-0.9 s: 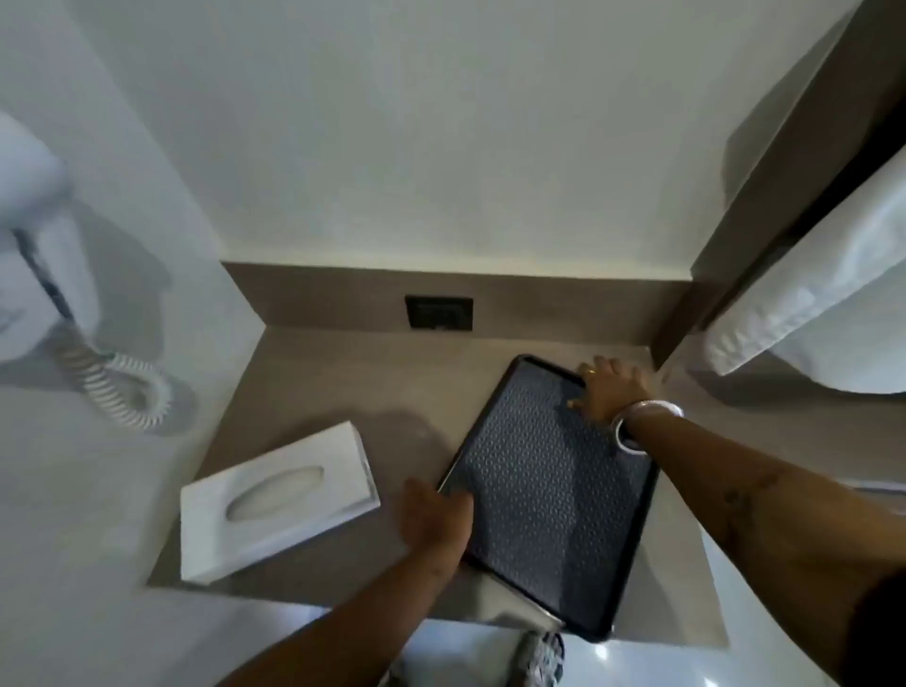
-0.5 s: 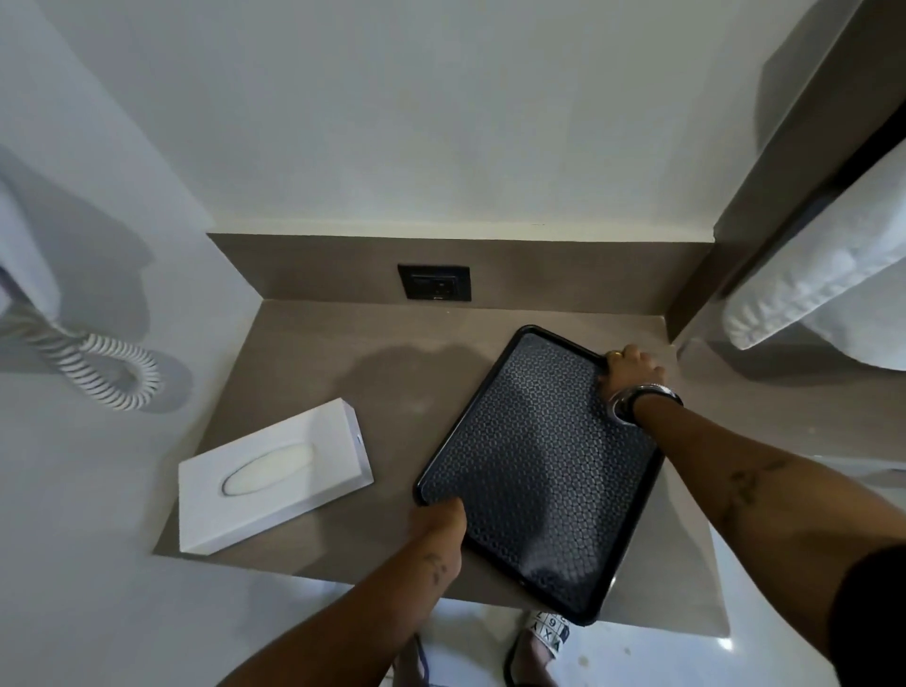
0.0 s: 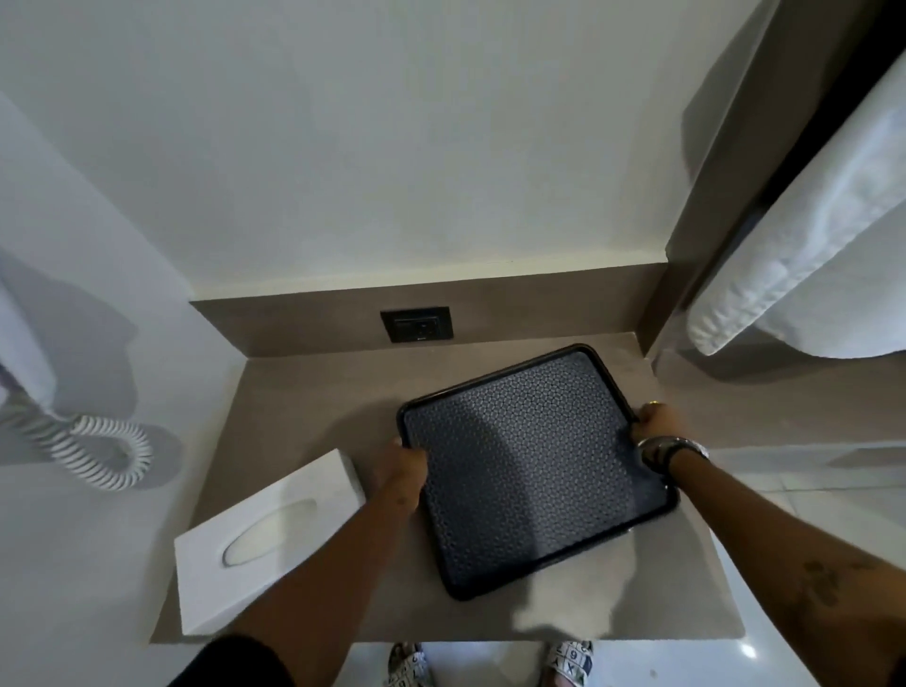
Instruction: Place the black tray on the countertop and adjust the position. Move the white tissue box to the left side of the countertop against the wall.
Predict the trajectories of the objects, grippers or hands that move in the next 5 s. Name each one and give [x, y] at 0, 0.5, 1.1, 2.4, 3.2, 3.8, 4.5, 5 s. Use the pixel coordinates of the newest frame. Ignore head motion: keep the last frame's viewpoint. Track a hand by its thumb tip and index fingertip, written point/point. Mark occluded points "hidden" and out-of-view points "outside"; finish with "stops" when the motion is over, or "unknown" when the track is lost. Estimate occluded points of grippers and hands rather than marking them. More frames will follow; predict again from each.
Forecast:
black textured tray: [527, 465] [509, 490] [502, 488] [490, 409] stops
white tissue box: [268, 537] [268, 537] [268, 537] [268, 537] [268, 537] [273, 534] [256, 442] [247, 426]
left hand: [418, 449]/[422, 449] [407, 440]/[413, 438] [463, 477]/[423, 441] [462, 471]/[436, 428] [398, 472]/[369, 415] [292, 589]/[274, 486] [292, 452]/[226, 412] [287, 428]/[213, 408]
right hand: [633, 431]/[635, 430] [625, 491]/[622, 489] [580, 500]/[616, 474] [497, 493]/[525, 451] [433, 566]/[444, 509] [369, 602]/[394, 531] [374, 588]/[394, 524] [379, 585]/[395, 524]

